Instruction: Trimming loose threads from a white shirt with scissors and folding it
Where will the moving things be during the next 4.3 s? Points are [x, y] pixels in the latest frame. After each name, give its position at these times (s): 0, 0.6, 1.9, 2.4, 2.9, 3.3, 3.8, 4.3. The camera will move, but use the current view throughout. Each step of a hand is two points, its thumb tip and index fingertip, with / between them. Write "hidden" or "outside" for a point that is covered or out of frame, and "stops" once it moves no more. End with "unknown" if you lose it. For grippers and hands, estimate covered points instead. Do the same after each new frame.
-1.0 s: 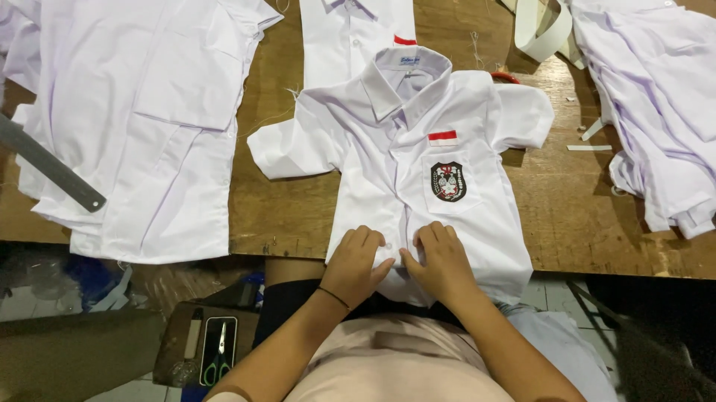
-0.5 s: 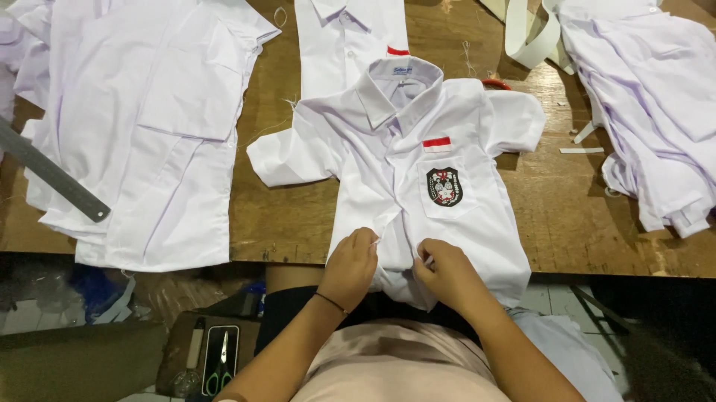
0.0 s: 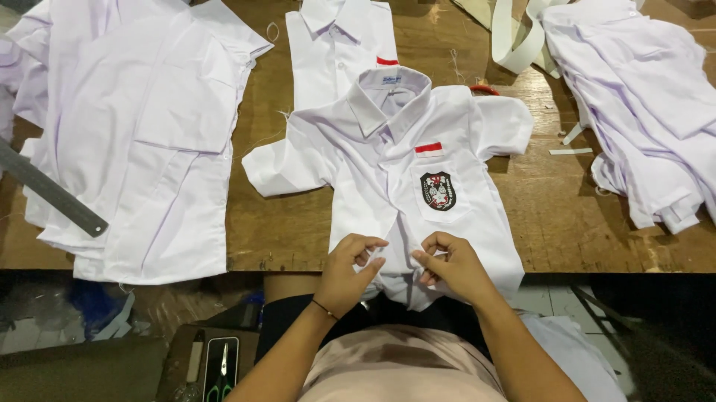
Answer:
left hand: [382, 259]/[383, 245] [400, 263]/[403, 249] [396, 256]/[390, 248] [401, 261]/[399, 246] [403, 254]/[412, 233] [408, 255]/[403, 237] [411, 248]/[399, 244] [413, 244]/[401, 248]
right hand: [417, 255]/[419, 255] [407, 256]/[409, 255] [401, 256]/[404, 249] [403, 256]/[406, 252] [407, 255]/[411, 249] [409, 252]/[412, 246] [411, 244]/[416, 250] [409, 242]/[414, 247]

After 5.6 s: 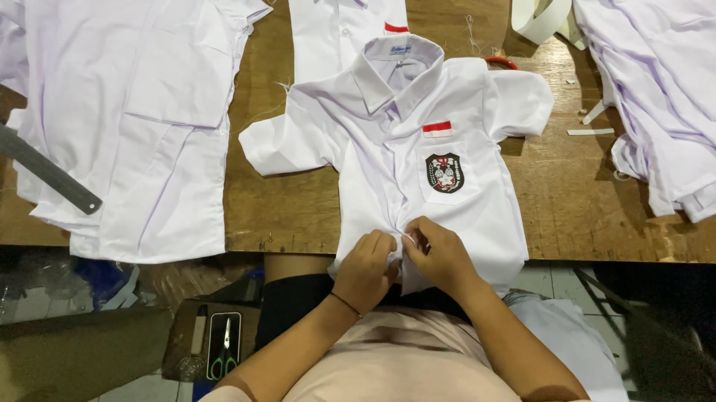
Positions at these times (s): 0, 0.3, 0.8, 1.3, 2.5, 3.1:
white short-sleeved shirt with pocket crest: [416, 169] [416, 168] [414, 171] [410, 171] [405, 141] [395, 123]
left hand: [396, 259]/[392, 253] [389, 251]/[393, 248] [370, 257]/[382, 253] [366, 229]/[372, 223] [304, 11]/[304, 10] [380, 144]/[376, 116]
right hand: [405, 241]/[410, 236] [411, 254]/[414, 245] [433, 256]/[432, 259] [435, 215]/[424, 213] [479, 15]/[482, 22] [396, 138]/[409, 136]

